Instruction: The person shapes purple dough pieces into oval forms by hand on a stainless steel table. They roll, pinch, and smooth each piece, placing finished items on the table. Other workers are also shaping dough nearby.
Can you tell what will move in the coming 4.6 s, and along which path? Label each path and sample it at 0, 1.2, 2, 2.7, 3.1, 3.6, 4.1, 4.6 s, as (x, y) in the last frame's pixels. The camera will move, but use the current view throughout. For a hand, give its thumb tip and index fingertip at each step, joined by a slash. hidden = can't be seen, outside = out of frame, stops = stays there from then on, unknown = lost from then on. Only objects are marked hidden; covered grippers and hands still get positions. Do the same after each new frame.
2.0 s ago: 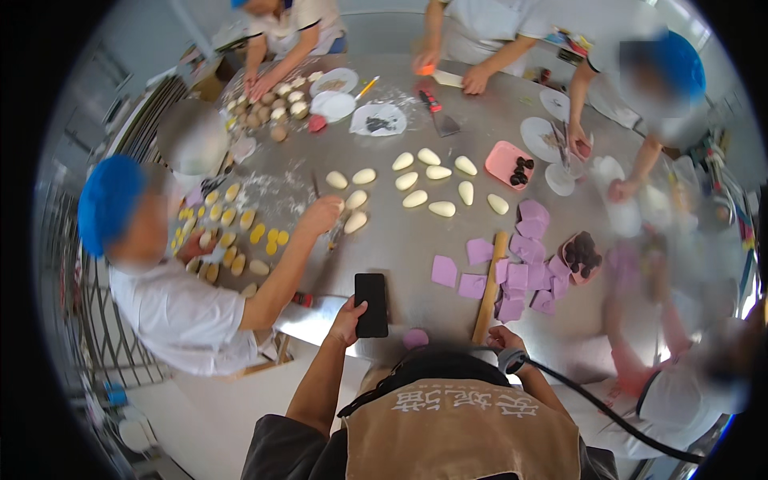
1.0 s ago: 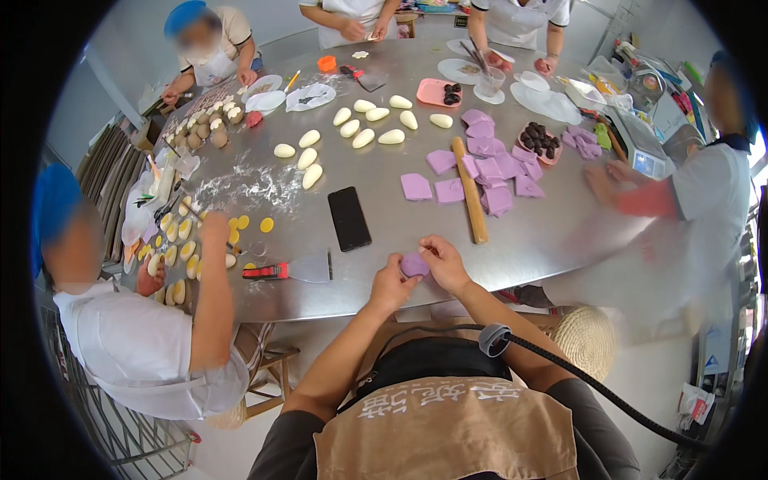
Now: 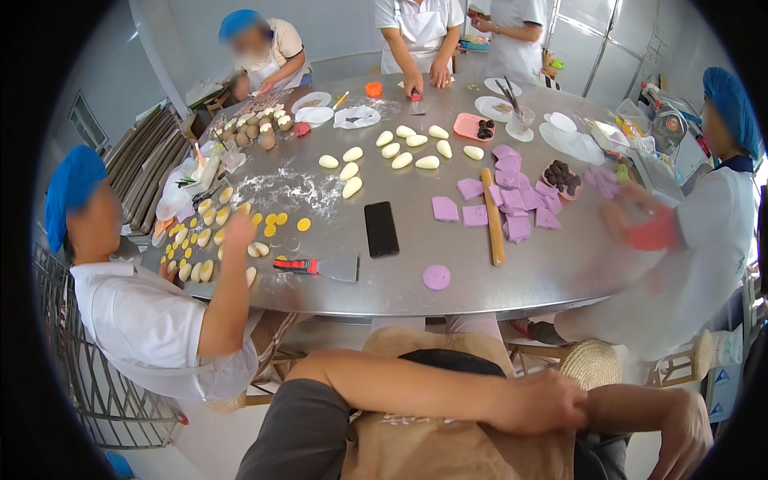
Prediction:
round purple dough piece: (437, 277) (432, 286) (444, 298) (447, 288) (448, 282) (448, 284) (457, 283) (443, 289)
wooden rolling pin: (493, 216) (493, 216) (489, 206) (474, 230) (457, 279) (455, 285) (455, 292) (459, 313)
left hand: (562, 426)/(575, 419) (440, 289)/(426, 277) (446, 297)/(436, 292) (458, 311)/(461, 277) (429, 266)/(427, 242) (428, 278)/(429, 254) (457, 281)/(460, 271) (434, 284)/(429, 269)

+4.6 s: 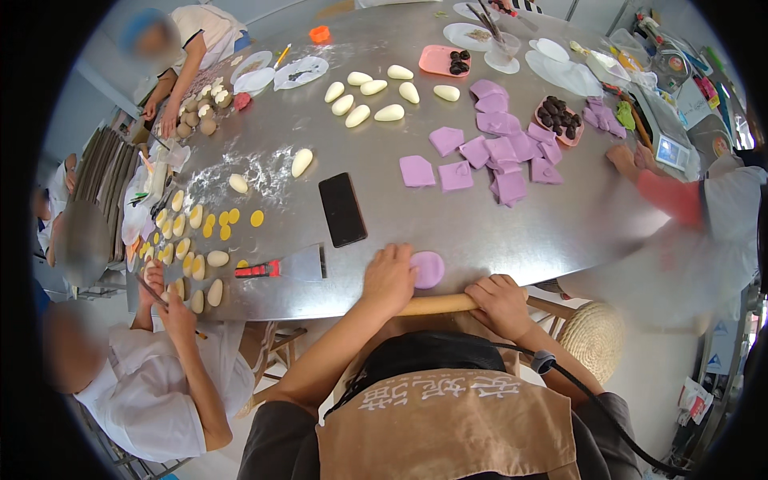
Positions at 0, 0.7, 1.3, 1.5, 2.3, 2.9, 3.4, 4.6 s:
round purple dough piece: (426, 269) (425, 265) (436, 270) (438, 272) (427, 270) (441, 273) (429, 267) (401, 248)
wooden rolling pin: (446, 304) (434, 276) (439, 301) (435, 307) (438, 277) (447, 305) (437, 251) (453, 224)
left hand: (413, 268)/(406, 250) (401, 271)/(392, 243) (434, 264)/(430, 257) (427, 266)/(418, 258) (410, 271)/(406, 242) (433, 269)/(431, 256) (406, 213)/(399, 187) (398, 242)/(403, 230)
right hand: (474, 309)/(471, 294) (443, 267)/(448, 241) (462, 313)/(463, 295) (467, 319)/(467, 300) (445, 273)/(453, 248) (473, 314)/(471, 295) (448, 222)/(457, 199) (501, 209)/(504, 194)

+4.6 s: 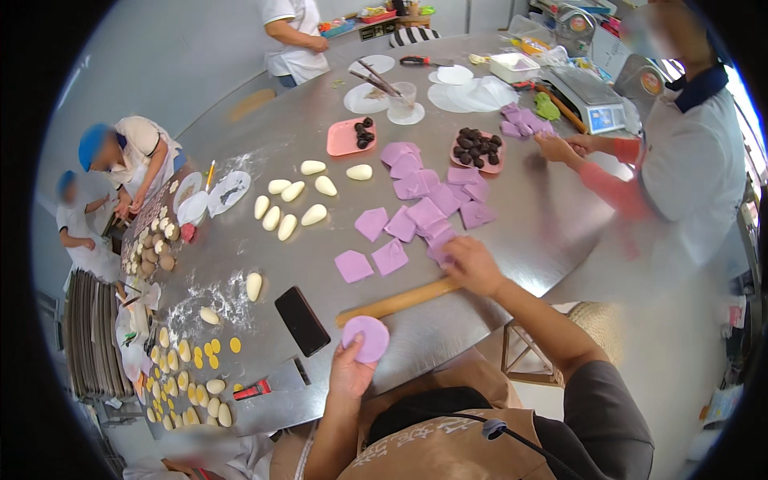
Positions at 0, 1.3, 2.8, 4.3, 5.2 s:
round purple dough piece: (365, 340) (382, 341) (389, 338) (411, 353) (415, 352)
left hand: (359, 336)/(361, 322) (374, 333)/(382, 324) (377, 332)/(385, 320) (407, 354)/(403, 344) (421, 351)/(411, 339)
right hand: (448, 268)/(445, 253) (502, 165)/(511, 158) (506, 219)/(513, 210) (389, 318)/(389, 327) (399, 309)/(399, 315)

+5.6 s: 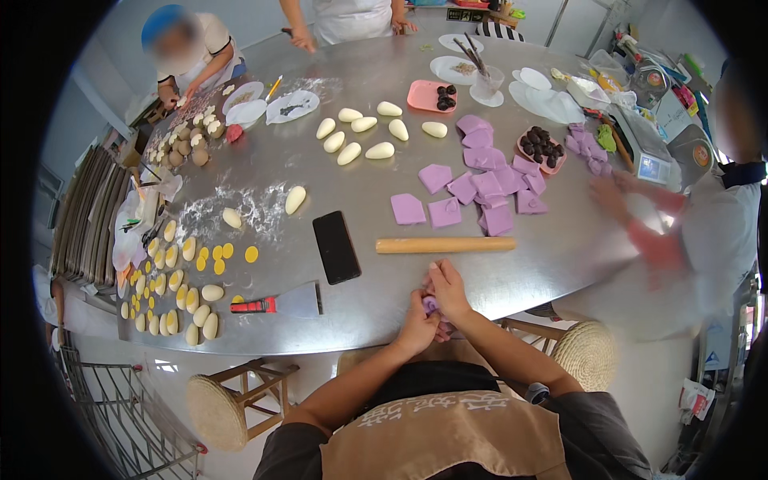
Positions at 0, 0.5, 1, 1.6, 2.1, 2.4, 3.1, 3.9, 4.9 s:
round purple dough piece: (433, 310) hidden hidden (434, 300) (431, 302) (432, 305) (432, 307) hidden (427, 293)
wooden rolling pin: (446, 245) (446, 245) (446, 245) (446, 245) (446, 245) (447, 241) (502, 167) (497, 174) (497, 174)
left hand: (443, 313)/(438, 301) (441, 319)/(439, 302) (431, 322)/(431, 301) (444, 311)/(437, 286) (443, 314)/(436, 290) (435, 315)/(432, 293) (437, 317)/(434, 297) (432, 319)/(436, 299) (440, 302)/(431, 282)
right hand: (436, 266)/(435, 268) (435, 279)/(435, 286) (427, 285)/(430, 290) (436, 252)/(436, 256) (429, 265)/(432, 264) (453, 250)/(461, 230) (489, 184)/(493, 168) (425, 281)/(428, 282) (428, 248)/(430, 253)

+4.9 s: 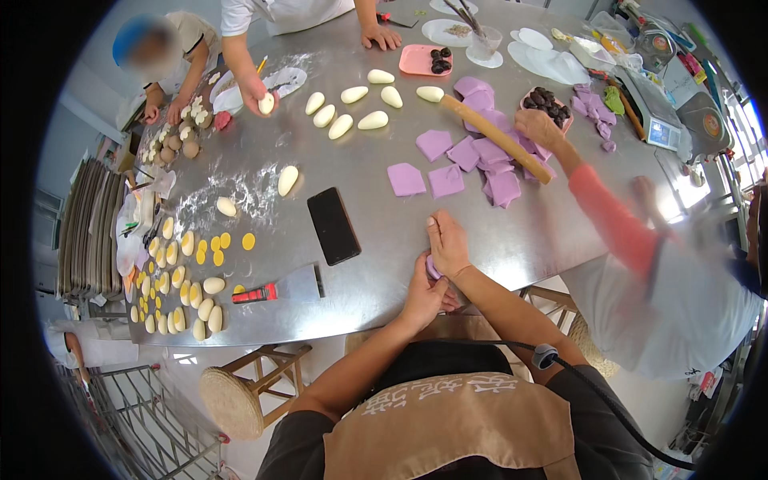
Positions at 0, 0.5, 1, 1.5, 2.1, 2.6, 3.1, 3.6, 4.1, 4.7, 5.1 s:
round purple dough piece: (432, 268) (432, 270) hidden hidden (434, 271) (435, 275) (436, 278) (435, 272) (440, 282) (435, 271) (438, 269)
left hand: (445, 277)/(436, 255) (445, 283)/(443, 259) (441, 287)/(443, 265) (445, 287)/(441, 258) (445, 281)/(444, 260) (446, 290)/(442, 263) (447, 287)/(442, 266) (449, 283)/(441, 260) (444, 286)/(438, 259) (433, 276)/(431, 253) (459, 272)/(455, 255)
right hand: (429, 220)/(433, 225) (434, 228)/(435, 234) (437, 247)/(438, 251) (431, 243)/(436, 245) (435, 228)/(435, 234) (434, 249)/(436, 254) (436, 235)/(438, 238) (436, 227)/(435, 232) (437, 238)/(436, 244) (437, 229)/(440, 230) (483, 233)/(485, 228)

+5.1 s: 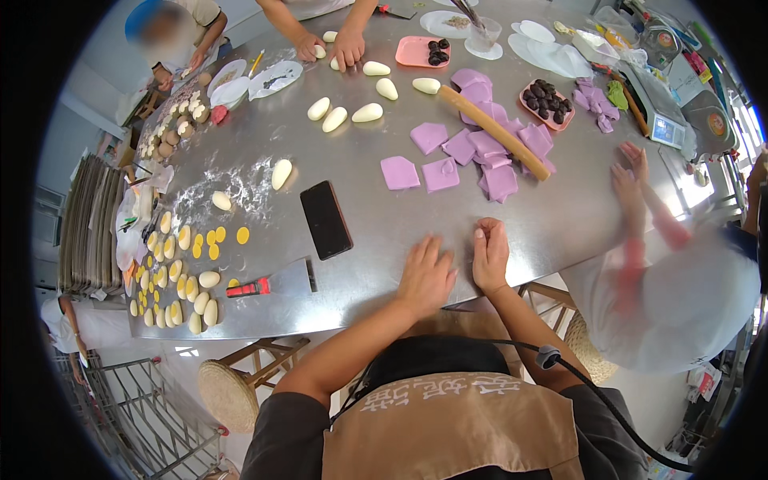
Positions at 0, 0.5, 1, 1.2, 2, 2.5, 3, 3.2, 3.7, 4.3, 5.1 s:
round purple dough piece: (432, 265) (435, 262) (439, 260) (437, 285) hidden hidden hidden hidden (436, 259) hidden hidden
left hand: (453, 269)/(449, 252) (439, 238)/(437, 220) (444, 227)/(435, 199) (442, 290)/(443, 263) (442, 283)/(447, 263) (446, 269)/(448, 248) (432, 236)/(423, 208) (432, 240)/(426, 215) (423, 239)/(416, 216) (433, 234)/(421, 201) (450, 270)/(443, 253)
right hand: (479, 230)/(481, 224) (467, 236)/(470, 232) (466, 234)/(468, 232) (466, 234)/(467, 232) (466, 236)/(467, 234) (466, 231)/(467, 229) (432, 236)/(428, 208) (441, 235)/(434, 211) (465, 221)/(451, 201) (417, 228)/(418, 199) (458, 230)/(455, 208)

